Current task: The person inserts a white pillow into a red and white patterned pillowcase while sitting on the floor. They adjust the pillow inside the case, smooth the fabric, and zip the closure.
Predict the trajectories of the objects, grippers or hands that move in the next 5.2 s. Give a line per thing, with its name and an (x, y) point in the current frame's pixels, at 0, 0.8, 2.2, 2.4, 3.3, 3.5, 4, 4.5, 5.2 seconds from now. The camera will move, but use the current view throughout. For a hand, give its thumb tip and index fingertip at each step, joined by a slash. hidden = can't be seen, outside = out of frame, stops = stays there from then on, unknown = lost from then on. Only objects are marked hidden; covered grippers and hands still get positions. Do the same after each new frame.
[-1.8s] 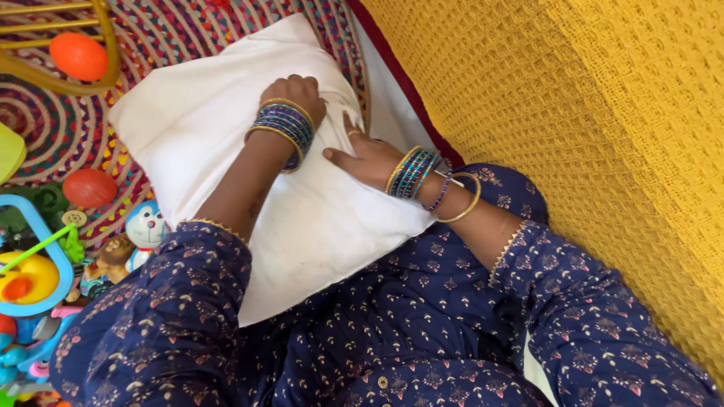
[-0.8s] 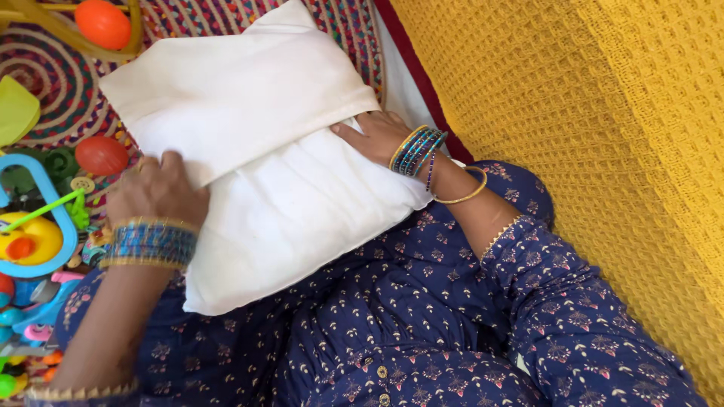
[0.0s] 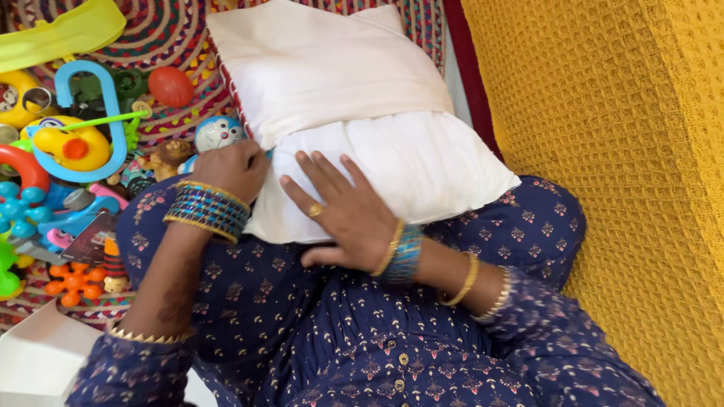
white pillow insert: (385, 164) (381, 148) (395, 131) (413, 119) (470, 101) (475, 101) (472, 105) (417, 115) (385, 182)
red and white patterned pillowcase: (322, 74) (270, 72) (327, 79) (327, 66) (321, 70) (318, 68) (319, 64) (354, 76) (393, 123)
left hand: (265, 156)/(258, 164) (257, 197)/(256, 213) (246, 195)/(208, 169) (404, 212)/(376, 110) (436, 149)/(477, 52) (436, 156)/(479, 60) (437, 153)/(478, 62) (403, 184)/(432, 129) (509, 248)/(476, 213)
right hand: (312, 258)/(293, 173) (300, 178)/(276, 140) (540, 110)/(561, 97) (539, 110)/(559, 92) (416, 174)/(415, 156) (412, 172)/(414, 135) (411, 188)/(406, 131) (458, 196)/(462, 151) (488, 264)/(484, 234)

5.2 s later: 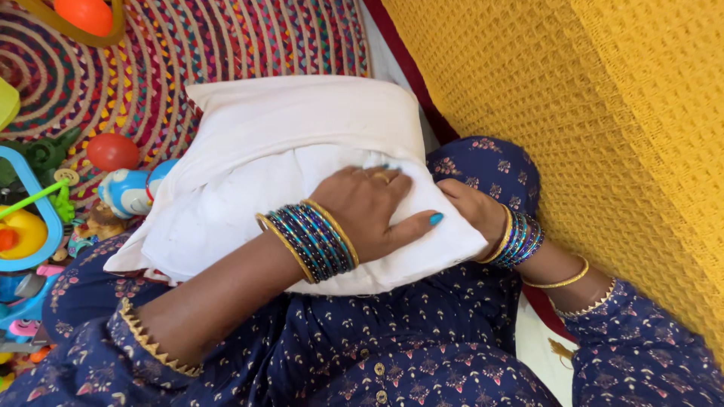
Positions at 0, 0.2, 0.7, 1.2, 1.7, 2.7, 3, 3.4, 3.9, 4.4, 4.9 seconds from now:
white pillow insert: (288, 187) (296, 198) (291, 200) (289, 196) (283, 195) (278, 211) (304, 212) (293, 203) (245, 207) (251, 216) (238, 215)
red and white patterned pillowcase: (294, 122) (308, 128) (310, 139) (308, 135) (306, 132) (294, 140) (288, 134) (252, 145) (231, 154) (233, 156) (219, 155)
left hand: (427, 221)/(396, 193) (420, 220)/(398, 193) (410, 186)/(401, 162) (402, 189)/(388, 156) (428, 190)/(422, 170) (390, 228)/(387, 192) (299, 256)/(281, 197) (290, 239)/(268, 197) (304, 272)/(285, 279) (278, 302)/(251, 300) (207, 302)/(175, 297)
right hand: (430, 238)/(417, 210) (429, 252)/(426, 229) (393, 261)/(434, 252) (400, 215)/(442, 209) (397, 234)/(435, 231) (384, 286)/(402, 256) (366, 289)/(387, 262) (300, 285)/(300, 267) (309, 265)/(320, 251) (322, 261)/(341, 252) (349, 253)/(361, 247)

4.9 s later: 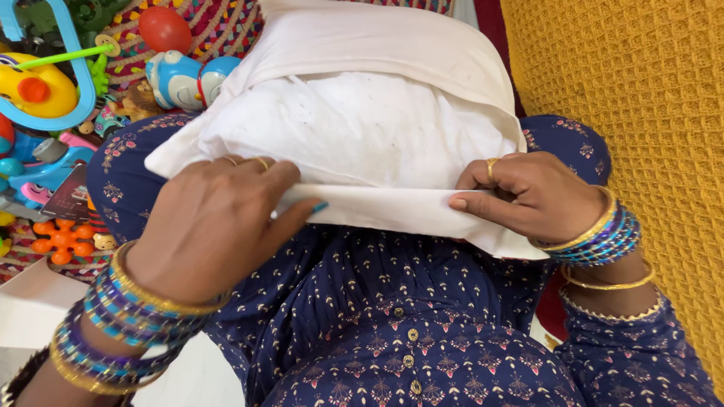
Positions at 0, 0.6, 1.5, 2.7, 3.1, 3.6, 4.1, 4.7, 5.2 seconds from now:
white pillow insert: (362, 130) (301, 175) (314, 182) (388, 173) (437, 175) (456, 147) (490, 127) (462, 127) hidden
red and white patterned pillowcase: (368, 54) (386, 79) (385, 97) (413, 103) (398, 103) (444, 84) (447, 66) (422, 62) (386, 48)
left hand: (315, 211)/(282, 196) (394, 268)/(364, 252) (317, 235)/(293, 205) (339, 192)/(300, 195) (421, 188)/(415, 143) (406, 176)/(382, 131) (405, 74)/(408, 63) (404, 91)/(409, 73) (410, 121)/(417, 100)
right hand: (458, 205)/(465, 203) (349, 202)/(305, 151) (336, 207)/(307, 159) (459, 207)/(468, 141) (450, 203)/(467, 146) (495, 173)/(517, 91) (377, 156)/(395, 97) (345, 152)/(348, 135) unknown

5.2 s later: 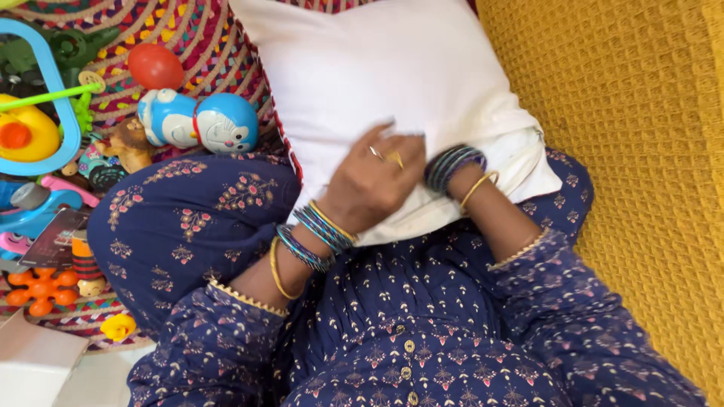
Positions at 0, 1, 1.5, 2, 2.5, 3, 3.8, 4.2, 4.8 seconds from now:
white pillow insert: hidden hidden hidden hidden hidden hidden (424, 190) (507, 174) (516, 175)
red and white patterned pillowcase: (390, 102) (382, 87) (355, 54) (362, 57) (394, 87) (407, 80) (392, 113) (394, 121) (400, 124)
left hand: (412, 166)/(419, 148) (340, 128)/(335, 126) (368, 124)/(353, 122) (372, 124)/(357, 122) (280, 57)/(273, 70) (293, 64)/(300, 96) (304, 107)/(307, 116) (307, 115)/(284, 109) (423, 214)/(422, 168)

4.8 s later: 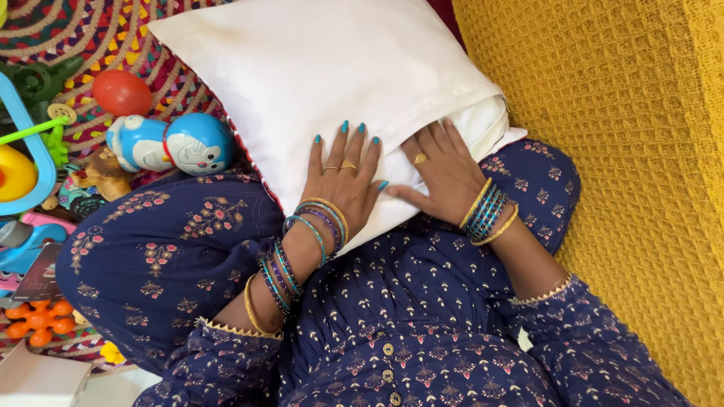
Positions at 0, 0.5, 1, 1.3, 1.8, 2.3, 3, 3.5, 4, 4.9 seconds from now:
white pillow insert: (469, 130) (379, 148) (398, 166) (376, 201) (373, 176) (381, 170) (355, 135) hidden hidden hidden
red and white patterned pillowcase: (339, 96) (342, 97) (351, 114) (329, 113) (337, 117) (337, 114) (333, 101) (331, 9) outside outside
left hand: (382, 185)/(373, 138) (315, 146)/(322, 119) (360, 141)/(341, 75) (370, 181)/(342, 125) (350, 103)/(319, 59) (329, 236)/(312, 143) (208, 195)/(214, 144) unknown
right hand: (390, 192)/(401, 129) (418, 176)/(400, 154) (432, 145)/(429, 117) (376, 172)/(385, 123) (394, 109)/(410, 71) (444, 220)/(444, 141) (450, 205)/(452, 140) unknown

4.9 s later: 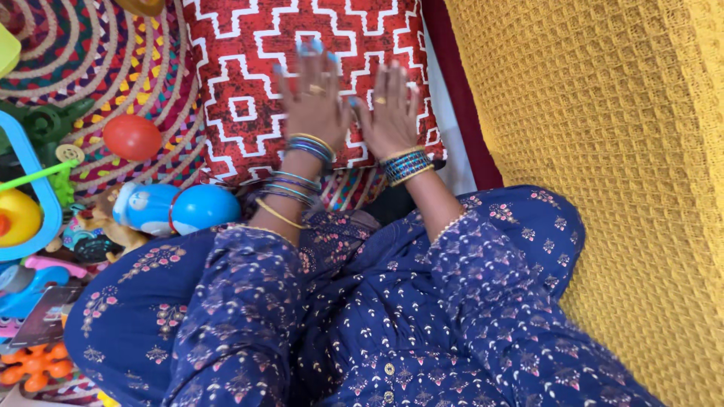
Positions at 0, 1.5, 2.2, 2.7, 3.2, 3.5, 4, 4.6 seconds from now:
left hand: (348, 98)/(330, 58) (242, 99)/(191, 100) (335, 116)/(304, 79) (356, 132)/(343, 92) (310, 83)/(273, 47) (312, 98)/(289, 65) (316, 93)/(292, 62) (281, 67)/(250, 33)
right hand: (356, 100)/(382, 63) (277, 148)/(268, 110) (355, 114)/(384, 88) (385, 103)/(420, 91) (368, 81)/(394, 50) (322, 98)/(329, 58) (326, 95)/(332, 57) (289, 59)/(303, 12)

